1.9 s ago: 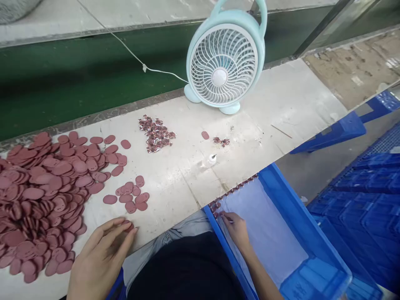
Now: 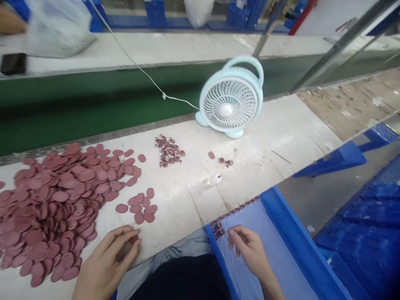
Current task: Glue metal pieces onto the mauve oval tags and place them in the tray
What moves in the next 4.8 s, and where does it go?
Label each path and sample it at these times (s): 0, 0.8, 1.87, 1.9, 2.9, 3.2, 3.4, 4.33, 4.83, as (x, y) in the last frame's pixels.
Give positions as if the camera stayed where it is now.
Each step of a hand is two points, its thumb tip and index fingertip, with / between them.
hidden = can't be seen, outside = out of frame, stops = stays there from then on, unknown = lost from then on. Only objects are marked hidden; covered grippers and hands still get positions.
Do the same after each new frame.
clear plastic glue bottle: (212, 181) hidden hidden hidden (188, 202) (195, 201) (186, 210) (162, 227) (160, 229)
mauve oval tag: (132, 239) (115, 236) (117, 234) (117, 235) (132, 240) (138, 234) (143, 235) (138, 238) (138, 237)
bunch of small metal clasps: (171, 155) (171, 155) (173, 191) (173, 191) (168, 191) stops
left hand: (138, 247)/(137, 234) (109, 236)/(119, 226) (110, 234)/(121, 223) (110, 233)/(121, 223) (131, 248)/(135, 223) (131, 237)/(137, 228) (137, 237)/(142, 225) (134, 242)/(140, 226) (134, 242)/(139, 227)
right hand: (230, 231)/(227, 237) (202, 174)/(199, 168) (169, 198)/(168, 176) (170, 199)/(169, 178) (188, 192)/(173, 198) (195, 198)/(184, 196) (180, 211)/(175, 206) (151, 232)/(159, 214) (155, 234)/(163, 216)

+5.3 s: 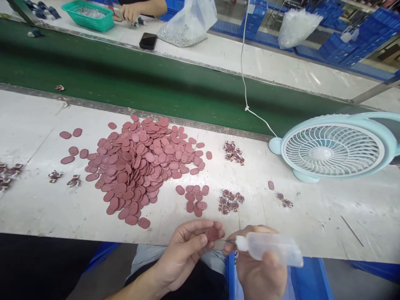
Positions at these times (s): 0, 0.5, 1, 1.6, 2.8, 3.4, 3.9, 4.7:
clear plastic glue bottle: (270, 248) (272, 210) stops
mauve oval tag: (211, 234) (202, 227) (199, 227) (213, 236) (214, 237) (219, 233) (273, 265) (241, 258)
mauve oval tag: hidden hidden hidden hidden hidden hidden (190, 209) (190, 217)
small metal clasp: hidden hidden (240, 213) (221, 239) (219, 239) (224, 229) (277, 269) (245, 263)
left hand: (209, 237)/(213, 224) (198, 228)/(204, 217) (196, 227)/(201, 217) (209, 242)/(212, 228) (211, 241)/(211, 249) (209, 240)/(211, 237) (193, 213)/(195, 206) (194, 219)/(189, 212)
right hand: (270, 249)/(257, 232) (289, 217)/(279, 207) (242, 217)/(237, 208) (223, 241)/(217, 236) (220, 238)/(214, 231) (226, 240)/(220, 230) (280, 271)/(279, 264) (242, 256)/(243, 254)

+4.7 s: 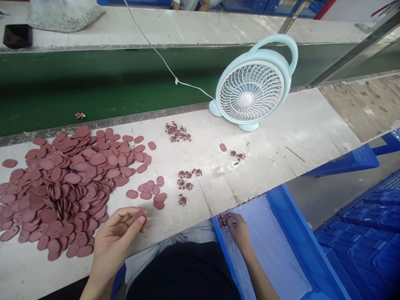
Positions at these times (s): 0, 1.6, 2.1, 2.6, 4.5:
clear plastic glue bottle: (225, 167) (225, 167) (225, 167) (212, 191) hidden
mauve oval tag: (140, 217) hidden (152, 225) (162, 225) (161, 226)
small metal clasp: (80, 116) (141, 122) hidden hidden hidden
right hand: (227, 217)/(229, 215) (138, 119)/(142, 114) (236, 175)/(219, 167) (217, 187)/(200, 185) unknown

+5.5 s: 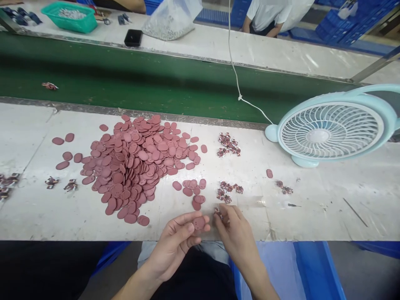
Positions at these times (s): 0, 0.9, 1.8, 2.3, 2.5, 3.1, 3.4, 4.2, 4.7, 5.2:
clear plastic glue bottle: (270, 202) (270, 202) (270, 202) (270, 202) (270, 202) (270, 202) (270, 202) (274, 205) (266, 239) (258, 244)
mauve oval tag: (199, 223) (211, 233) (216, 228) (267, 246) (279, 260) (255, 248) (255, 248) (270, 251) hidden hidden
mauve oval tag: hidden hidden hidden hidden (202, 202) (208, 214) (212, 220) (215, 231) stops
small metal clasp: (219, 213) (217, 235) (222, 227) (271, 250) (282, 264) (259, 253) (259, 253) (272, 253) hidden hidden
left hand: (195, 224)/(201, 214) (208, 238)/(207, 231) (212, 232)/(213, 234) (204, 203)/(209, 203) (203, 204)/(209, 200) (209, 218)/(211, 209) (207, 219)/(213, 212) (210, 231)/(215, 221) stops
right hand: (218, 214)/(216, 208) (216, 238)/(210, 228) (222, 232)/(218, 224) (272, 253)/(271, 245) (282, 265)/(282, 260) (253, 247)/(254, 244) (252, 244)/(254, 242) (292, 200)/(275, 194) (260, 239)/(254, 227) (245, 241)/(248, 227)

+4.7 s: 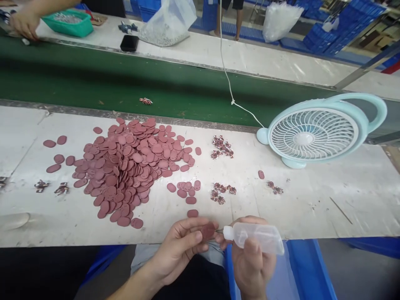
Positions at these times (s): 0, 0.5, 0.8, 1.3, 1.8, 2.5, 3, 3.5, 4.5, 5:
clear plastic glue bottle: (255, 237) (248, 241) (251, 244) (254, 249) (267, 237) (266, 204) stops
mauve oval tag: (207, 232) (206, 231) (207, 231) (207, 231) (206, 229) (187, 217) (178, 215) (170, 213) (187, 224) (199, 232)
small metal clasp: hidden hidden hidden (230, 190) (230, 190) (230, 190) (230, 190) (230, 190) (235, 195) (210, 233)
small cluster of metal clasps: (146, 101) (146, 101) (146, 101) (146, 101) (146, 101) (146, 101) (195, 106) (214, 139) (223, 160) hidden
left hand: (204, 232)/(208, 221) (203, 233)/(208, 221) (204, 232)/(209, 221) (204, 233)/(208, 221) (201, 231)/(206, 220) (182, 217)/(188, 208) unknown
right hand: (248, 236)/(243, 225) (235, 239)/(239, 225) (240, 242)/(240, 226) (244, 246)/(242, 230) (273, 237)/(255, 222) (271, 202)/(255, 205) (191, 105)/(193, 100) (211, 138)/(212, 132) (236, 196)/(233, 195) (210, 239)/(206, 231)

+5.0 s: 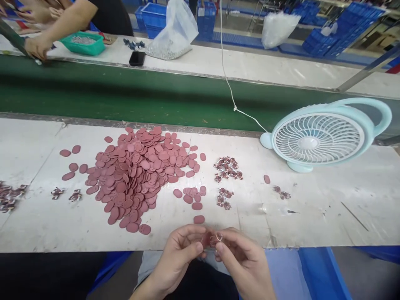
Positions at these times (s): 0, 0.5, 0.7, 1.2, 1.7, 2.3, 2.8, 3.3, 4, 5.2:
clear plastic glue bottle: (271, 209) (271, 209) (271, 209) (271, 209) (271, 209) (271, 209) (271, 209) (271, 209) (271, 209) (261, 238)
mauve oval tag: (207, 238) (210, 240) (211, 239) (211, 238) (210, 235) (233, 239) (277, 268) (252, 264) (252, 264) hidden
mauve oval tag: hidden hidden hidden hidden hidden hidden (177, 197) (187, 204) (186, 209) (214, 241)
small metal clasp: (217, 239) (216, 239) (215, 237) (215, 235) (215, 233) (241, 242) (281, 274) (256, 272) (255, 271) hidden
left hand: (204, 242)/(206, 231) (209, 245)/(206, 246) (209, 244)/(206, 250) (209, 242)/(208, 249) (209, 241)/(210, 247) (188, 213)/(191, 205) (181, 202)/(182, 197) (187, 208)/(186, 200) (185, 210)/(185, 204) (215, 250)/(217, 227)
right hand: (218, 246)/(214, 237) (215, 245)/(208, 232) (214, 242)/(208, 231) (215, 241)/(209, 232) (214, 240)/(210, 233) (244, 242)/(242, 235) (281, 274)/(279, 270) (251, 265)/(253, 262) (250, 263)/(252, 261) (274, 233)/(251, 226)

